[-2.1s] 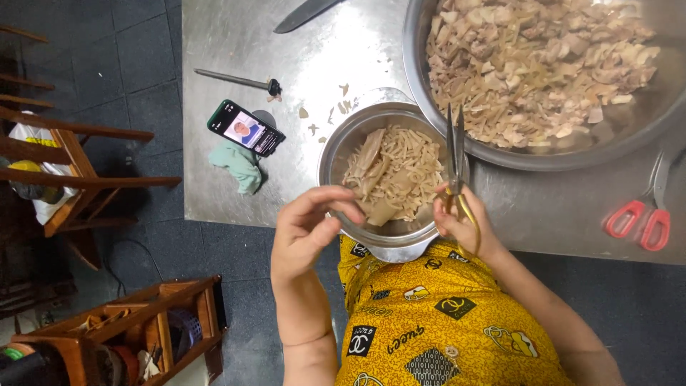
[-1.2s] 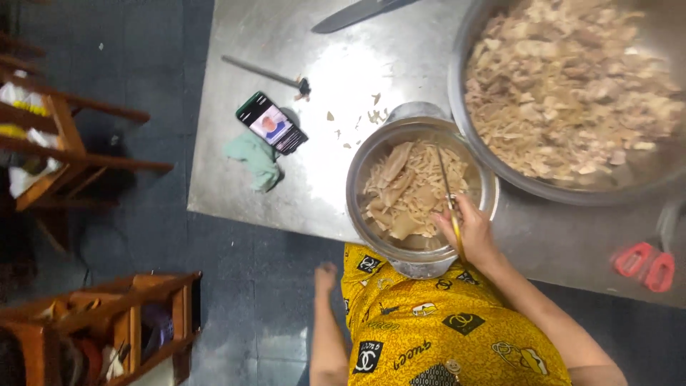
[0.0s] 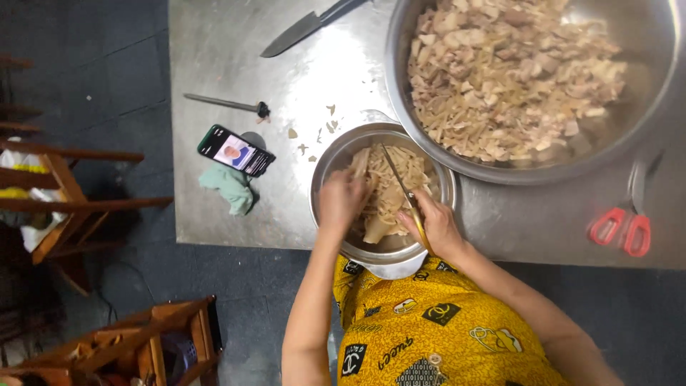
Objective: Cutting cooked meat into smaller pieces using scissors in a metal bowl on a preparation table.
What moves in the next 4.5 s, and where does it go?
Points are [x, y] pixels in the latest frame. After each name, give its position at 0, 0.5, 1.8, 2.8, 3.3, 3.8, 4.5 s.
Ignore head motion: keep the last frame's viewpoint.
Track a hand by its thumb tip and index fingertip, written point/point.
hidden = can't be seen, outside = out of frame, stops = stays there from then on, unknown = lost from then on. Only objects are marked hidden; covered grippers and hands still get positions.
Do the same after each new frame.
gold-handled scissors: [411, 200] [434, 203] [420, 218] [434, 221] [424, 229] [430, 225] [422, 226]
piece of cooked pork skin: [363, 184] [362, 175] [378, 221] [379, 217] [384, 220] [383, 214] [386, 215]
left hand: [359, 183]/[352, 175] [356, 171]/[356, 163] [383, 200]/[386, 195] [382, 201]/[385, 195] [391, 206]/[387, 203] [381, 201]/[378, 192] [384, 203]/[382, 196]
right hand: [396, 215]/[402, 194] [417, 232]/[424, 207] [416, 249]/[422, 221] [426, 255]/[432, 226] [420, 265]/[422, 228] [426, 253]/[430, 234] [418, 262]/[424, 223]

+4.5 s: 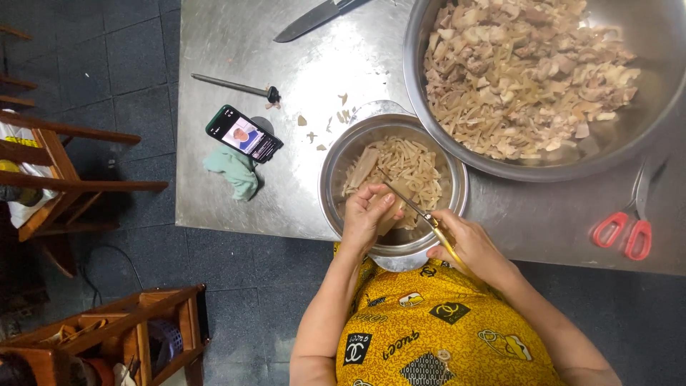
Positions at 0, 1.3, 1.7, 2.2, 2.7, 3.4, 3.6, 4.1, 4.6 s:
gold-handled scissors: [428, 219] [434, 225] [440, 220] [432, 221] [442, 219] [434, 222] [440, 220] [429, 221] [436, 222]
piece of cooked pork skin: [392, 206] [390, 207] [380, 198] [390, 206] [388, 199] [389, 206] [387, 200] [390, 203] [384, 203]
left hand: [391, 194]/[388, 187] [392, 194]/[389, 189] [377, 188]/[377, 181] [396, 193]/[393, 189] [383, 194]/[383, 184] [390, 195]/[388, 186] [384, 192]/[386, 183] [388, 197]/[386, 191] [382, 196]/[382, 187]
right hand: [422, 254]/[429, 216] [420, 253]/[429, 230] [429, 258]/[435, 227] [425, 252]/[430, 228] [430, 250]/[436, 226] [424, 253]/[432, 234] [429, 252]/[436, 231] [421, 253]/[427, 223] [427, 252]/[433, 230]

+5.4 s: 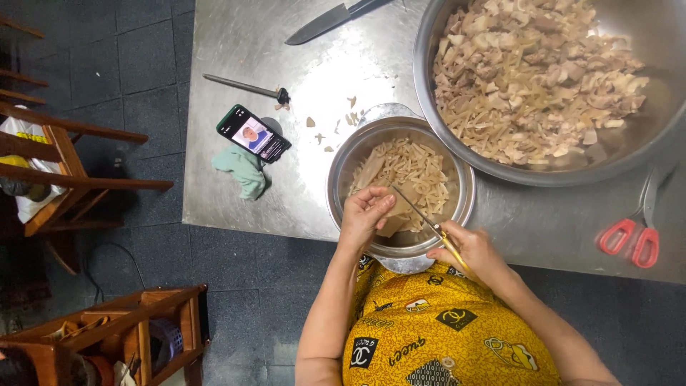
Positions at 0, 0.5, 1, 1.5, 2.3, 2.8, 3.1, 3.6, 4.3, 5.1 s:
piece of cooked pork skin: [394, 205] [397, 204] [394, 204] [394, 196] [392, 199] [397, 202] [396, 200] [392, 191] [398, 196] [395, 201]
right hand: [429, 257]/[435, 240] [430, 265]/[435, 225] [430, 259]/[436, 240] [433, 266]/[440, 226] [433, 258]/[441, 234] [429, 258]/[434, 233] [433, 258]/[439, 239] [426, 262]/[437, 222] [430, 253]/[437, 231] [426, 255]/[434, 231]

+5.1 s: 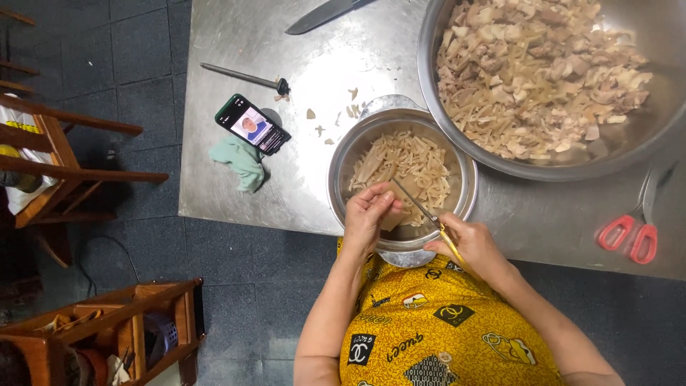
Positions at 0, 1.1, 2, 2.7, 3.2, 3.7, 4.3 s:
gold-handled scissors: [435, 221] [440, 213] [441, 212] [435, 214] [434, 215] [436, 210] [454, 206]
piece of cooked pork skin: [394, 195] [393, 181] [390, 181] [394, 182] [389, 184] [387, 179] hidden
left hand: [389, 194]/[390, 185] [390, 185]/[389, 177] [387, 183]/[386, 175] [393, 187]/[395, 183] [389, 185]/[389, 181] [391, 182]/[392, 177] [374, 175]/[371, 168]
right hand: [426, 249]/[434, 226] [430, 249]/[440, 212] [429, 245]/[442, 207] [425, 244]/[435, 214] [426, 243]/[433, 223] [424, 239]/[441, 204] [441, 236]/[449, 209]

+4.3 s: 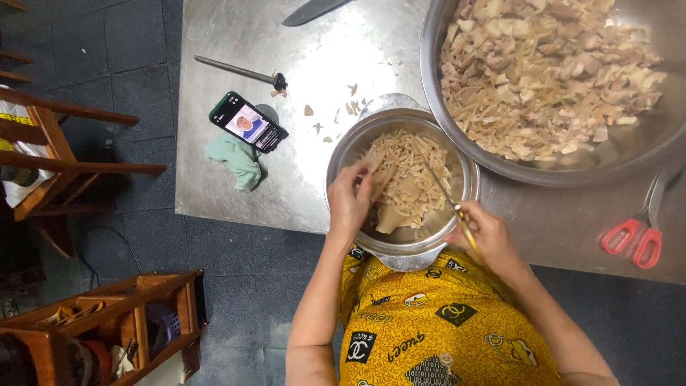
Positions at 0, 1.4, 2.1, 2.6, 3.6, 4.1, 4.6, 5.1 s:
gold-handled scissors: [457, 209] [453, 207] [441, 207] [412, 185] [370, 132] [415, 178] [444, 202] [441, 207]
long piece of cooked pork skin: [371, 169] [377, 191] [367, 181] [364, 162] [321, 139] [366, 180] [390, 188] [388, 188]
left hand: [375, 177]/[372, 169] [383, 174]/[377, 165] [384, 189]/[381, 173] [368, 166]/[367, 154] [328, 143]/[325, 130] [381, 174]/[383, 169] [396, 175]/[402, 166] [390, 178]/[393, 173]
right hand: [442, 240]/[452, 211] [429, 215]/[435, 200] [427, 239]/[450, 200] [398, 216]/[415, 184] [354, 158]/[378, 138] [410, 218]/[418, 172] [436, 232]/[445, 210] [431, 246]/[445, 207]

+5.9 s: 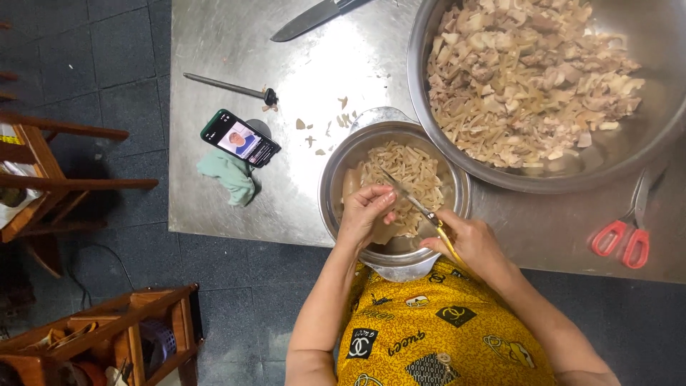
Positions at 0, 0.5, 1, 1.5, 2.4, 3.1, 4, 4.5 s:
gold-handled scissors: [431, 217] [433, 221] [433, 223] [432, 224] [430, 225] [437, 233] stops
long piece of cooked pork skin: [387, 199] [385, 195] [386, 201] [390, 197] [391, 206] [387, 209] [396, 219] [405, 227]
left hand: [393, 195]/[392, 188] [391, 198]/[379, 186] [400, 202]/[390, 195] [393, 201]/[385, 188] [395, 203]/[385, 193] [378, 205]/[380, 194] [390, 211]/[398, 202] [403, 220]/[407, 227]
right hand: [424, 245]/[433, 227] [423, 262]/[434, 220] [423, 252]/[435, 232] [419, 266]/[432, 223] [422, 254]/[430, 233] [427, 260]/[438, 244] [421, 263]/[428, 235] [421, 262]/[432, 237]

